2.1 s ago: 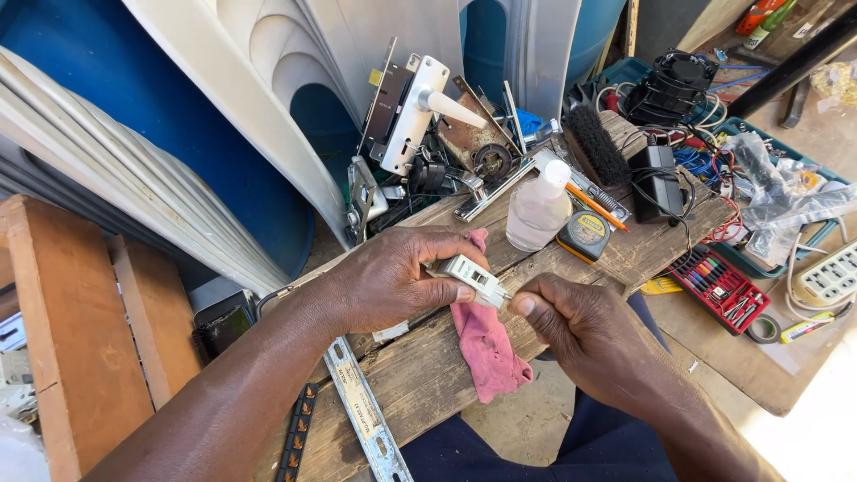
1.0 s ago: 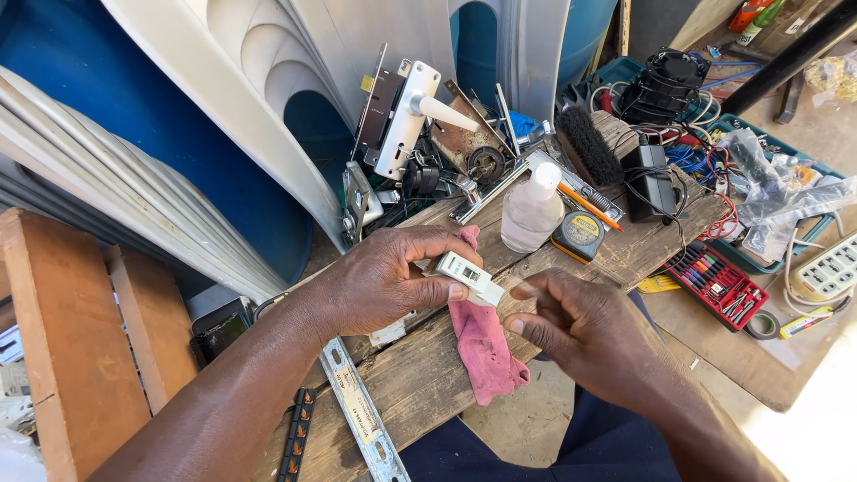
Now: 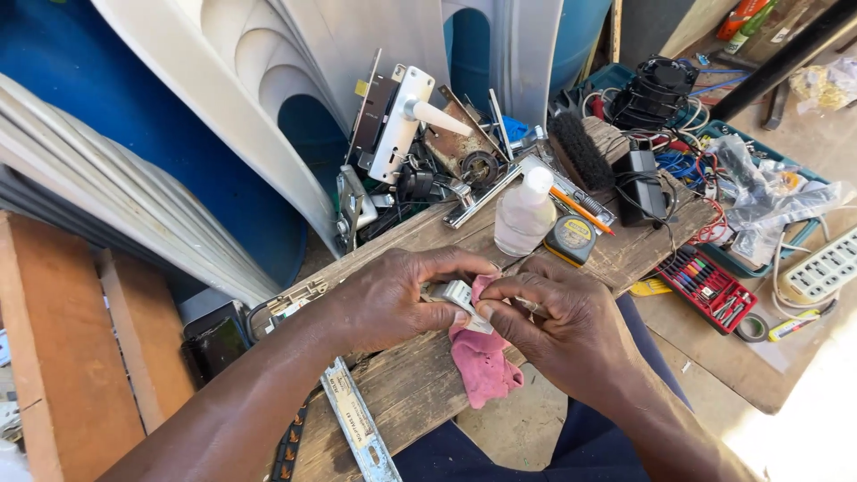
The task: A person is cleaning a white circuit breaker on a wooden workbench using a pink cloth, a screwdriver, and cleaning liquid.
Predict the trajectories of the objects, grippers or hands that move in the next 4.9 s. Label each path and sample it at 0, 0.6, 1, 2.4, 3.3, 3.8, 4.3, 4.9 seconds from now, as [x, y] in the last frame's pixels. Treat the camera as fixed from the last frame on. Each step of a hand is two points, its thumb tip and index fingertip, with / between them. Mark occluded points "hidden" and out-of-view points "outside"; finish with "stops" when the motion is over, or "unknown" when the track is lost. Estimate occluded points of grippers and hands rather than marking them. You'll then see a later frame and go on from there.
slim white circuit breaker: [463, 303] [458, 301] [457, 307] [466, 302] [457, 289] [462, 300] [465, 305] [464, 323]
clear-handled screwdriver: [530, 308] [595, 314] [604, 298] [548, 298] [526, 340] [608, 309] [673, 306] [647, 254]
left hand: [470, 317]/[498, 274] [460, 315]/[483, 288] [459, 316]/[481, 288] [472, 314]/[483, 291] [469, 302]/[478, 278] [475, 316]/[484, 287] [472, 315]/[487, 281] [477, 333]/[485, 308]
right hand: [484, 307]/[482, 297] [525, 314]/[502, 292] [526, 316]/[505, 292] [515, 315]/[513, 323] [484, 365]/[490, 326] [524, 307]/[514, 296] [518, 306]/[493, 297] [529, 313]/[527, 312]

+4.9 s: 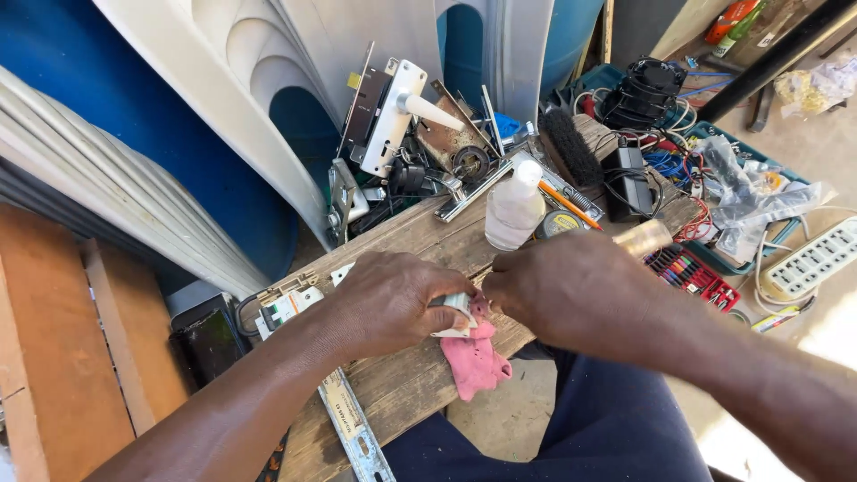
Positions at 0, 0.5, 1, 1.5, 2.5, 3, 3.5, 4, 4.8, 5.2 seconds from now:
slim white circuit breaker: [454, 311] [449, 285] [447, 290] [448, 280] [452, 262] [464, 278] [453, 275] [458, 280] [464, 265] [464, 289]
pink cloth: [474, 355] [470, 345] [466, 349] [468, 345] [472, 329] [482, 338] [486, 342] [485, 344] [482, 330] [487, 343]
clear-handled screwdriver: [633, 244] [637, 296] [630, 254] [629, 287] [571, 280] [720, 313] [683, 301] [649, 305] [667, 277] [674, 259]
left hand: [467, 320]/[475, 296] [460, 289]/[458, 251] [458, 304]/[461, 270] [460, 303]/[447, 285] [456, 267]/[467, 244] [462, 296]/[479, 264] [464, 292]/[474, 265] [462, 282]/[476, 263] [469, 272]/[480, 246] [470, 305]/[484, 273]
right hand: [518, 302]/[516, 301] [509, 295]/[471, 270] [509, 297]/[472, 290] [488, 294]/[466, 281] [525, 287]/[514, 270] [542, 297]/[516, 279] [502, 287]/[485, 276] [502, 280]/[494, 288] [501, 262]/[493, 268] [505, 291]/[504, 296]

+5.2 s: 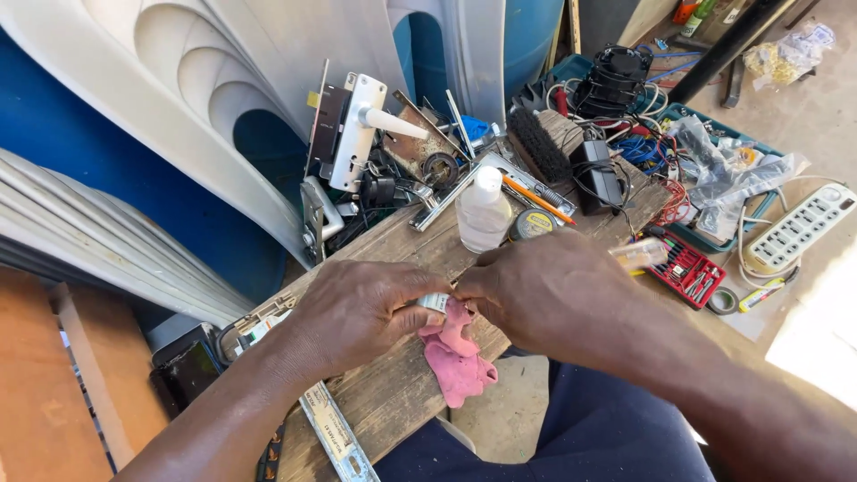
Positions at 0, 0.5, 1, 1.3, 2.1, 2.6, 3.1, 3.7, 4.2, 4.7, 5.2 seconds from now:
slim white circuit breaker: [433, 303] [428, 280] [427, 268] [417, 270] [415, 273] [419, 276] [422, 273] [400, 263] [402, 273] [428, 283] [387, 260]
pink cloth: [455, 356] [459, 334] [458, 328] [454, 326] [437, 350] stops
clear-handled screwdriver: [632, 256] [591, 307] [553, 354] [568, 347] [622, 319] hidden hidden [629, 317] [587, 293] [564, 313] [547, 328]
left hand: [439, 319]/[452, 285] [420, 295]/[440, 267] [418, 293]/[417, 260] [435, 289]/[451, 238] [437, 291]/[433, 239] [442, 302]/[430, 245] [397, 293]/[432, 236] [390, 288]/[417, 228] [393, 291]/[409, 244] [418, 292]/[446, 252] [410, 278]/[427, 235]
right hand: [472, 301]/[473, 306] [520, 306]/[494, 297] [505, 294]/[490, 276] [496, 277]/[481, 259] [454, 288]/[440, 273] [444, 289]/[424, 290] [450, 287]/[433, 291] [465, 286]/[449, 276] [447, 304]/[426, 289] [471, 307]/[465, 305] [439, 305]/[435, 290]

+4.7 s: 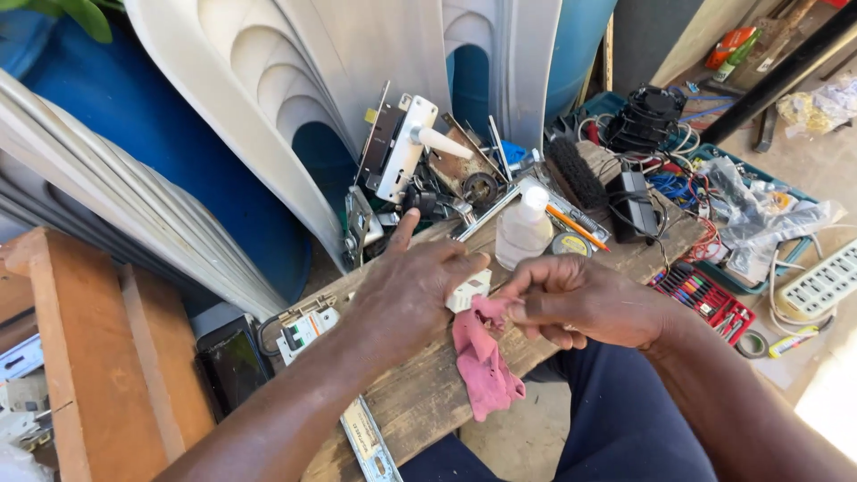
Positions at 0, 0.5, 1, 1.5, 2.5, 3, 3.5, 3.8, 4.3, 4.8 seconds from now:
slim white circuit breaker: [469, 291] [431, 266] [417, 242] [431, 289] [360, 331] stops
pink cloth: [485, 359] [474, 359] [467, 367] stops
clear-handled screwdriver: [598, 332] [577, 347] [481, 324] [490, 323] [508, 321] stops
wide white double-pole circuit breaker: [307, 333] [307, 333] [307, 333] [307, 333] [307, 333] [318, 337] [313, 337] [305, 336] [290, 323] [303, 315]
metal DIN mounting rail: [366, 435] [366, 435] [366, 435] [366, 435] [366, 435] [354, 427] [364, 416] [370, 418] [370, 409] [389, 425]
left hand: [458, 299]/[489, 262] [458, 282]/[476, 243] [452, 259]/[452, 235] [418, 217]/[427, 239] [336, 242]/[342, 232] [323, 380]/[321, 282] [322, 359]/[310, 308] [319, 354]/[309, 303] [300, 333]/[288, 281] [309, 329]/[327, 281]
right hand: [511, 316]/[505, 313] [472, 315]/[468, 301] [469, 309]/[466, 293] [459, 290]/[456, 275] [416, 353]/[430, 359] [342, 466]/[365, 370] [363, 442]/[374, 379] [372, 445]/[376, 386] [389, 447]/[384, 392] [382, 418]/[386, 382]

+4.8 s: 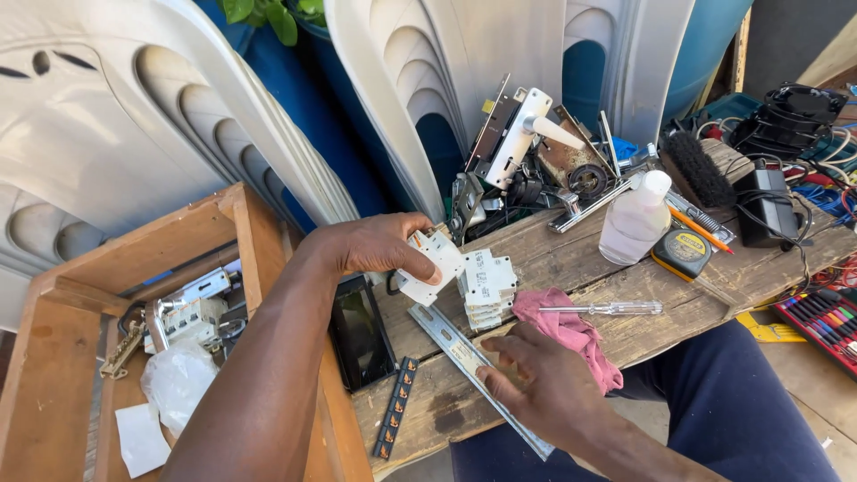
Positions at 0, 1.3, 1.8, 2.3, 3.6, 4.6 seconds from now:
clear-handled screwdriver: [605, 309] [605, 309] [605, 309] [605, 309] [567, 275] [549, 282]
wide white double-pole circuit breaker: [430, 265] [523, 306] [526, 303] [528, 298] [510, 252] [514, 236]
clear plastic bottle with white cap: [635, 221] [635, 221] [635, 221] [635, 221] [635, 221] [631, 324]
left hand: [435, 277]/[444, 245] [535, 332]/[552, 264] [534, 333]/[530, 266] [533, 330]/[538, 264] [520, 284]/[509, 220] [515, 277]/[506, 197]
right hand: [482, 373]/[485, 345] [545, 319]/[551, 272] [526, 330]/[535, 283] [574, 322]/[567, 271] [567, 296]/[570, 289] [621, 330]/[627, 312]

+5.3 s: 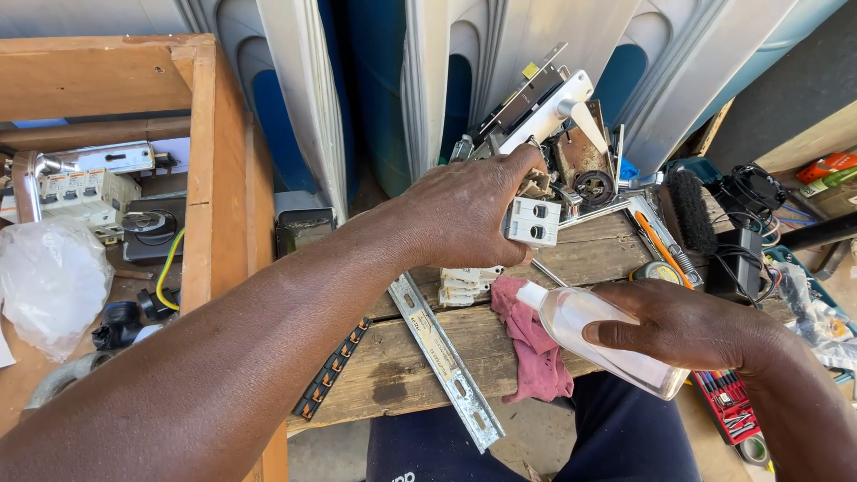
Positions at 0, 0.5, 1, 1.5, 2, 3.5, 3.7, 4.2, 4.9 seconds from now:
pink cloth: [530, 343] [530, 343] [530, 343] [530, 343] [530, 343] [577, 345] [588, 340] [589, 314] [587, 325]
wide white double-pole circuit breaker: [533, 220] [534, 220] [530, 219] [526, 221] [526, 222] [532, 255] [534, 259] [540, 261] [535, 269]
clear plastic bottle with white cap: [603, 336] [605, 335] [656, 256] [639, 232] [644, 227] stops
left hand: [530, 259]/[537, 181] [530, 259]/[538, 179] [531, 262]/[544, 176] [527, 247]/[541, 170] [529, 263]/[540, 179] [532, 293]/[541, 216] [534, 297]/[544, 225] [535, 296]/[549, 228] [523, 306]/[547, 230]
right hand: [585, 331]/[578, 320] [590, 329]/[577, 301] [654, 278]/[662, 257] [631, 250]/[648, 230] [701, 250]/[725, 251] [596, 306]/[600, 311] [596, 293]/[595, 289] [600, 262]/[584, 243] [578, 268]/[568, 265]

